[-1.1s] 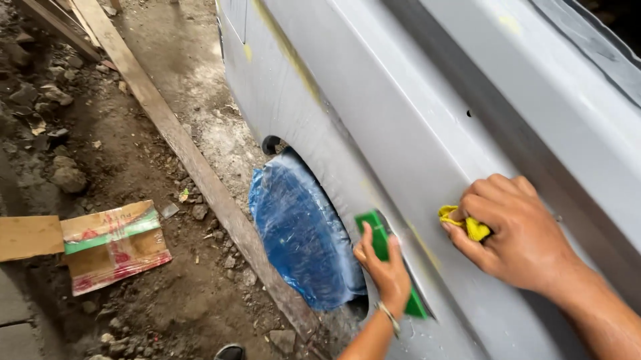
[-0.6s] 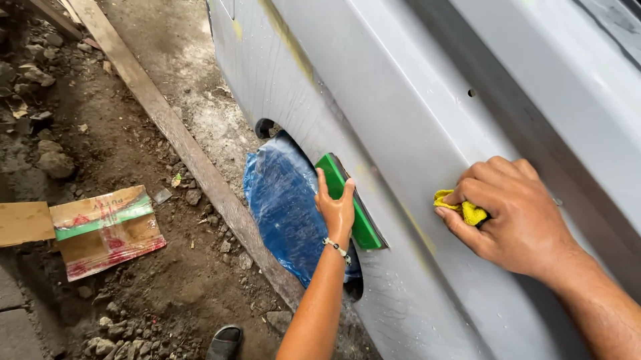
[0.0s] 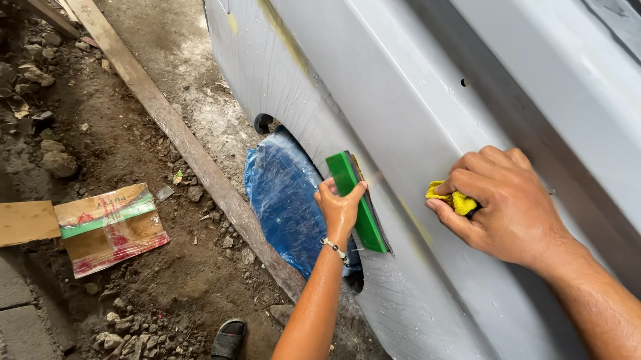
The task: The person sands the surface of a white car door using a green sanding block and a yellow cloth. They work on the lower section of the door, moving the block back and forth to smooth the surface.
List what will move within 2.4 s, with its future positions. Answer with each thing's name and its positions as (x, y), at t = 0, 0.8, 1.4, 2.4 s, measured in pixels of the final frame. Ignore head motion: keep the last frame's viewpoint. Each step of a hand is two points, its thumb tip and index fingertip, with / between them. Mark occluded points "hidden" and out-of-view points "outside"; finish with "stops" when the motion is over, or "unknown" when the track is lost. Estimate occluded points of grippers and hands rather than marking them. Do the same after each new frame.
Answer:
green sanding block: (358, 203) (358, 207) (360, 207) (355, 217)
left hand: (364, 182)/(334, 180) (364, 190)/(343, 182) (368, 188)/(343, 183) (359, 197)/(334, 187)
right hand: (429, 204)/(456, 204) (426, 205)/(454, 204) (430, 206)/(449, 202) (427, 206)/(441, 197)

